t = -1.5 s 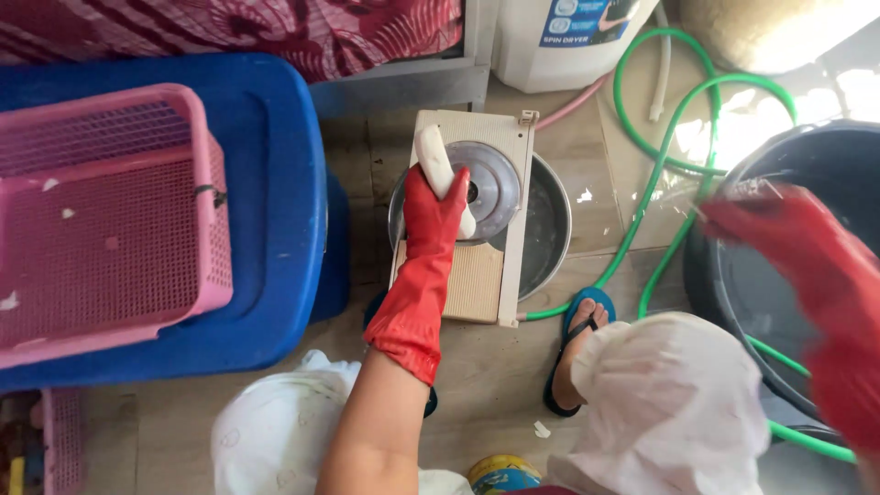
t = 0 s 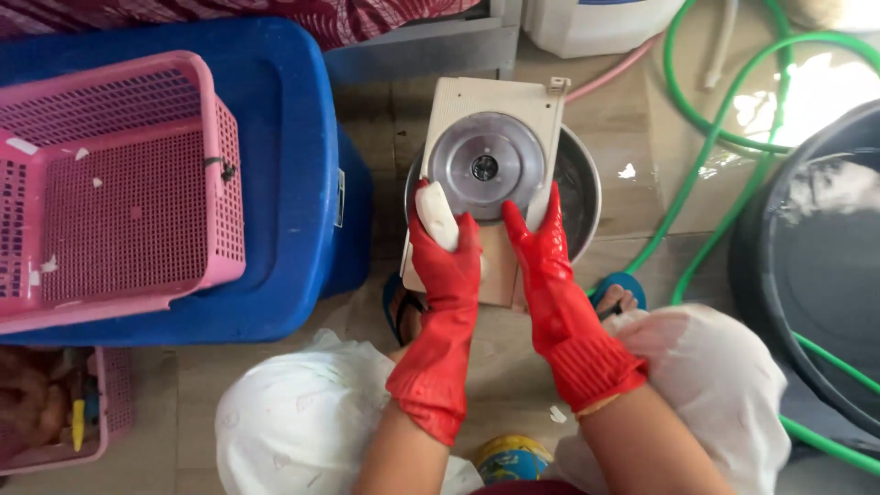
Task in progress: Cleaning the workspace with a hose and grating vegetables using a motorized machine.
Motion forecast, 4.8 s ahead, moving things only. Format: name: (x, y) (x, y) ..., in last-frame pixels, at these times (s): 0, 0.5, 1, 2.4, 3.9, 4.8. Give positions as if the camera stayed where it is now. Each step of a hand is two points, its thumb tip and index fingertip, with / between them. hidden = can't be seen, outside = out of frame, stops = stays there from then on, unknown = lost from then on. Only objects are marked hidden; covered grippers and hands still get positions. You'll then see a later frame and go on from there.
peeled white root vegetable: (441, 223) (449, 188) (444, 191) (447, 169) (443, 180) (452, 153)
left hand: (463, 210)/(420, 186) (475, 171)/(426, 148) (466, 173)/(419, 156) (472, 155)/(424, 139) (467, 164)/(420, 155) (471, 146)/(427, 134)

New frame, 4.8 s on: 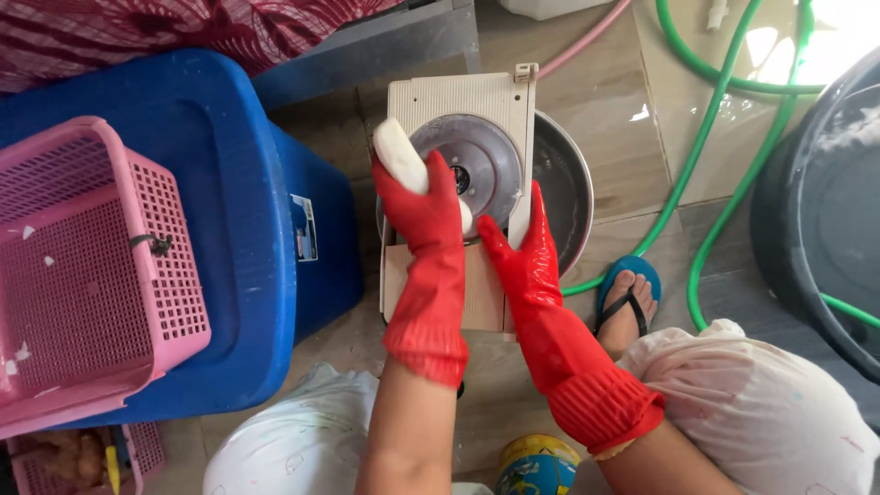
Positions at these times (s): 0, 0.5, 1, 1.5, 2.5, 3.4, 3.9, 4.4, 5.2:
peeled white root vegetable: (413, 170) (414, 168) (409, 173) (413, 172) (412, 173) (409, 160) (409, 162) (404, 257) (445, 257)
left hand: (432, 160)/(381, 153) (435, 158)/(382, 153) (429, 165)/(381, 158) (433, 162)/(386, 156) (433, 162)/(385, 154) (432, 154)/(383, 147) (428, 149)/(383, 144) (384, 262)/(334, 242) (459, 276)/(443, 250)
right hand: (479, 212)/(538, 179) (477, 214)/(535, 182) (470, 219)/(536, 180) (470, 216)/(537, 178) (473, 216)/(539, 176) (472, 220)/(540, 179) (473, 219)/(540, 179) (459, 244)/(524, 185) (459, 229)/(530, 189)

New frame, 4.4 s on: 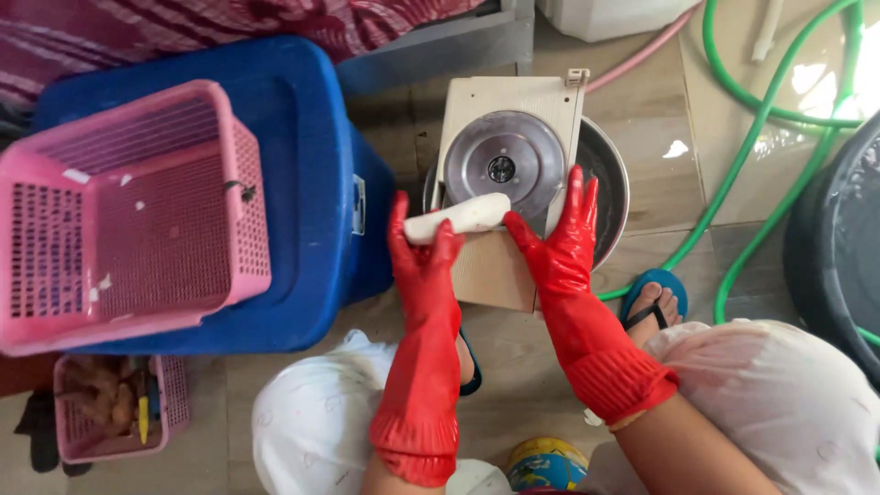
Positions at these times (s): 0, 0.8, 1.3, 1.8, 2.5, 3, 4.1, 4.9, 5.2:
peeled white root vegetable: (458, 219) (491, 227) (494, 212) (494, 214) (487, 256) (486, 253) (495, 186) (495, 213) (488, 246)
left hand: (442, 218)/(397, 199) (504, 245)/(490, 222) (502, 232)/(487, 209) (505, 232)/(490, 211) (497, 270)/(485, 250) (494, 268)/(481, 244) (502, 207)/(487, 186) (502, 236)/(487, 213) (495, 262)/(482, 238)
right hand: (507, 216)/(573, 167) (509, 201)/(577, 173) stops

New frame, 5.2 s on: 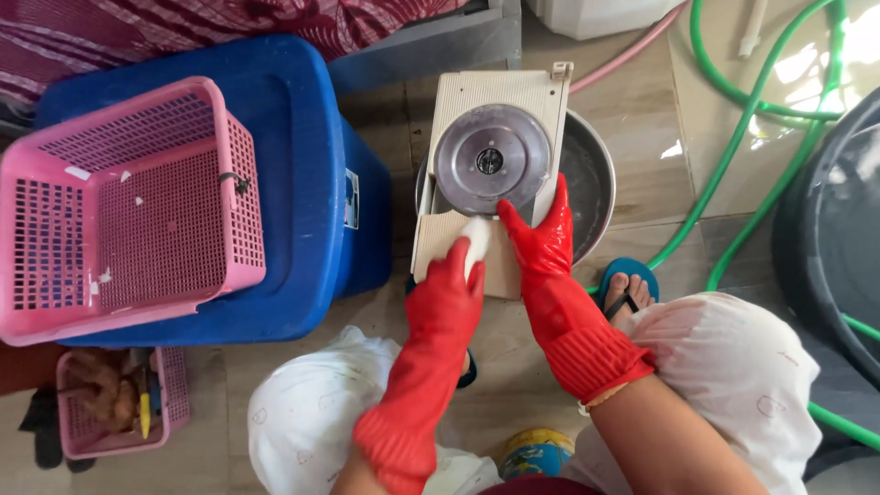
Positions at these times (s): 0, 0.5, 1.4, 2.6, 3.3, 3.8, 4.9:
peeled white root vegetable: (473, 245) (474, 245) (473, 238) (479, 215) (479, 213) (477, 229) (473, 247)
left hand: (480, 261)/(467, 238) (481, 262)/(469, 239) (481, 254)/(467, 231) (486, 236)/(472, 214) (488, 234)/(474, 211) (483, 246)/(470, 225) (482, 264)/(469, 243)

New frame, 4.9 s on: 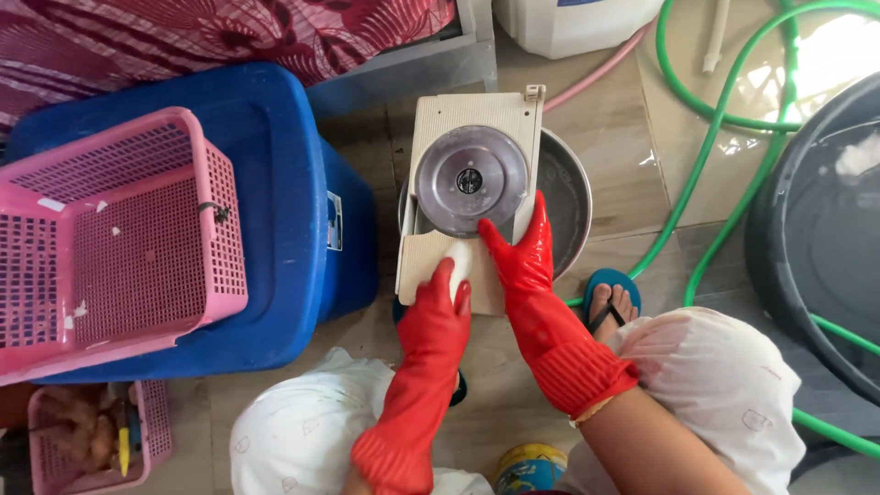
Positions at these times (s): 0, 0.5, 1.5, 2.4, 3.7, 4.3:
peeled white root vegetable: (457, 265) (459, 257) (462, 242) (457, 270) (466, 231) (460, 267)
left hand: (466, 282)/(453, 261) (469, 275)/(453, 253) (472, 264)/(456, 245) (468, 282)/(452, 261) (478, 248)/(459, 230) (471, 276)/(456, 259)

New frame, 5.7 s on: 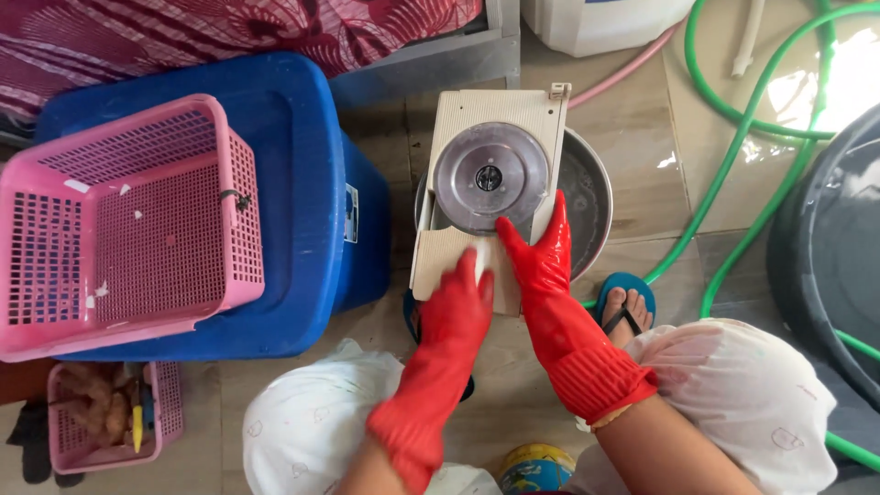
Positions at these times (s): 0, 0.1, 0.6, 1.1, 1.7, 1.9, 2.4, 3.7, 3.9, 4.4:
peeled white root vegetable: (480, 257) (481, 259) (475, 216) (476, 274) (474, 272) (491, 201) (488, 204) (480, 243) (485, 194) (487, 189)
left hand: (493, 269)/(476, 251) (492, 273)/(475, 254) (468, 219)/(463, 217) (488, 279)/(474, 266) (486, 271)/(476, 265) (503, 213)/(489, 206) (500, 217)/(486, 212) (487, 253)/(478, 260) (491, 206)/(480, 215) (493, 203)/(483, 211)

